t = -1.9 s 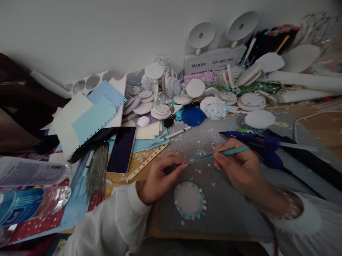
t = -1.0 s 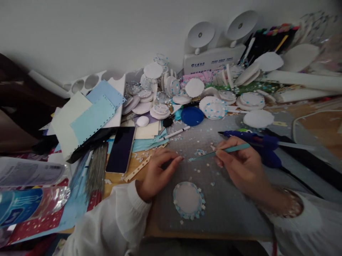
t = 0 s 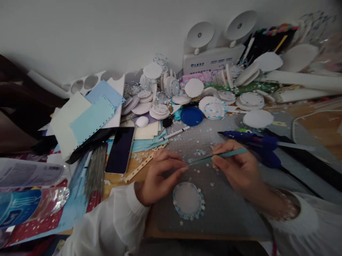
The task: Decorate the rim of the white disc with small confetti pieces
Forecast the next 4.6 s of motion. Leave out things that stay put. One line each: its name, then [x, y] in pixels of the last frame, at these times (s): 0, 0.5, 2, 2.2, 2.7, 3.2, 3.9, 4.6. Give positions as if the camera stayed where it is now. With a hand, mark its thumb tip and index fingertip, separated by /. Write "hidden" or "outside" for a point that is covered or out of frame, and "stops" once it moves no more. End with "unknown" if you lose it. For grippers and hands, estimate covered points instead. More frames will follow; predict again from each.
teal tweezers: [219, 156] [218, 159] [168, 193] [138, 174] [163, 191] [169, 191] [169, 195] [169, 195]
blue hot glue gun: [255, 143] [255, 143] [255, 143] [255, 143] [255, 143] [269, 134] [232, 159] [229, 161]
white disc with confetti rim: [188, 200] [188, 200] [186, 200] [193, 195] [196, 195] stops
left hand: [187, 170]/[188, 170] [186, 170]/[189, 170] [173, 169]/[174, 183] [148, 147]/[145, 163] [178, 173]/[169, 185] [186, 177]/[172, 189] [188, 183]/[169, 192] [188, 182]/[168, 191]
right hand: [213, 158]/[218, 158] [212, 159]/[218, 162] [202, 197]/[203, 204] [207, 192]/[208, 201] [258, 153]/[269, 150] [238, 146]/[256, 158] [222, 165]/[232, 172] [222, 163]/[225, 159]

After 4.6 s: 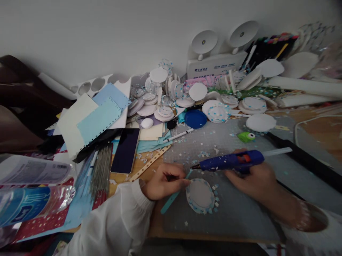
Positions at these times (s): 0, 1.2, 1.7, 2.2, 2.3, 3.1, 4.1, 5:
teal tweezers: [176, 193] [178, 187] [215, 178] [234, 156] [235, 157] [226, 163] [224, 163] [247, 155]
blue hot glue gun: [233, 163] [254, 141] stops
white disc with confetti rim: [201, 195] [201, 195] [201, 195] [202, 196] [200, 194] [196, 190] stops
left hand: [194, 182]/[174, 191] [179, 163]/[166, 175] [186, 162]/[187, 178] [197, 180]/[195, 183] [195, 177]/[191, 184] stops
right hand: [226, 165]/[229, 161] [181, 181]/[177, 175] [209, 174]/[202, 174] [223, 160]/[226, 162] [223, 161]/[227, 164] [214, 168]/[220, 172] [214, 166]/[217, 169] [228, 156]/[235, 153]

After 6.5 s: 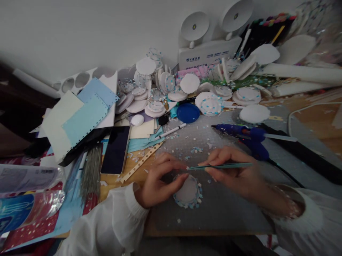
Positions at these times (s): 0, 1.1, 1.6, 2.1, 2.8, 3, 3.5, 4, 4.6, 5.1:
teal tweezers: [222, 166] [226, 155] [214, 167] [222, 165] [219, 158] [219, 161] [231, 153] [180, 182] [175, 197] [172, 187]
blue hot glue gun: [246, 134] [246, 134] [246, 134] [246, 134] [246, 134] [246, 134] [246, 134] [246, 134] [246, 134] [247, 126]
left hand: [188, 175]/[188, 171] [177, 162]/[178, 165] [174, 162]/[176, 162] [183, 169]/[185, 164] [184, 171]/[189, 171] [184, 171]/[188, 172] [184, 171]/[187, 173] [183, 181]/[177, 194] [181, 174]/[170, 184] [181, 169]/[170, 179]
right hand: [207, 169]/[216, 170] [208, 157]/[214, 155] [203, 169]/[206, 171] [209, 167]/[216, 168] [208, 162]/[215, 162] [205, 166]/[213, 165] [215, 156]/[223, 158] [195, 217]/[181, 209] [253, 148]/[262, 143] [234, 141]/[242, 144]

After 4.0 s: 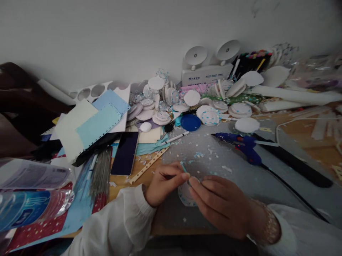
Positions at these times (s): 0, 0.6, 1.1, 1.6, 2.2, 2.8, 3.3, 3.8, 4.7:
teal tweezers: [188, 178] [183, 191] [180, 183] [182, 183] [182, 185] [183, 186] [184, 187] [183, 187] [227, 156]
blue hot glue gun: [240, 142] [240, 142] [241, 134] [231, 156] [229, 156] [228, 157] [232, 140] stops
left hand: [191, 175]/[185, 189] [189, 170]/[178, 181] [188, 167]/[178, 177] [190, 172]/[180, 180] [189, 174]/[180, 180] [189, 174]/[180, 180] [191, 170]/[182, 182] [185, 166]/[186, 178] [205, 220]/[198, 172]
right hand: [203, 204]/[189, 201] [248, 153]/[255, 148] [232, 146]/[238, 149] [224, 162]/[224, 153] [224, 164]/[223, 155] [223, 162]/[223, 155] [226, 146]/[232, 144] unknown

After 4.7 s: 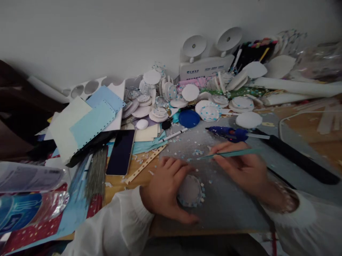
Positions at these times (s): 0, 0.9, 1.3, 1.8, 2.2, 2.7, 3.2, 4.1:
teal tweezers: [227, 154] [218, 157] [216, 156] [214, 157] [225, 148] [227, 144] [222, 147] [227, 147]
white disc with confetti rim: [190, 191] [192, 189] [192, 189] [192, 189] [191, 189] [190, 186] [190, 185] [184, 172]
left hand: [203, 222]/[197, 171] [204, 213]/[194, 175] [203, 213]/[194, 175] [204, 213]/[195, 176] [202, 215]/[196, 176] [197, 206]/[194, 173] [198, 203]/[196, 173] [191, 195]/[184, 160]
right hand: [215, 156]/[219, 158] [207, 162]/[210, 163] [207, 159]/[209, 160] [205, 160]/[208, 161] [215, 152]/[216, 153] [216, 148]/[218, 148] [214, 150]/[216, 150] [215, 148]/[219, 149]

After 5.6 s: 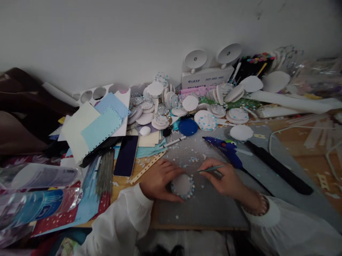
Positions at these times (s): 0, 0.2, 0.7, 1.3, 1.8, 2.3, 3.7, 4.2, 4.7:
teal tweezers: [211, 169] [208, 171] [210, 171] [217, 166] [206, 172] [215, 166] [200, 174] [213, 164] [209, 162]
left hand: [185, 206]/[188, 172] [185, 204]/[187, 174] [185, 203]/[187, 174] [185, 207]/[189, 169] [179, 176]/[181, 171] [185, 201]/[186, 172] [187, 196]/[183, 171] [187, 198]/[184, 171] [183, 177]/[184, 170]
right hand: [202, 172]/[202, 172] [202, 172]/[202, 174] [203, 171]/[202, 173] [208, 168]/[210, 167] [198, 173]/[198, 173] [206, 167]/[208, 167] [193, 176]/[194, 178] [204, 167]/[208, 167] [203, 163]/[205, 164]

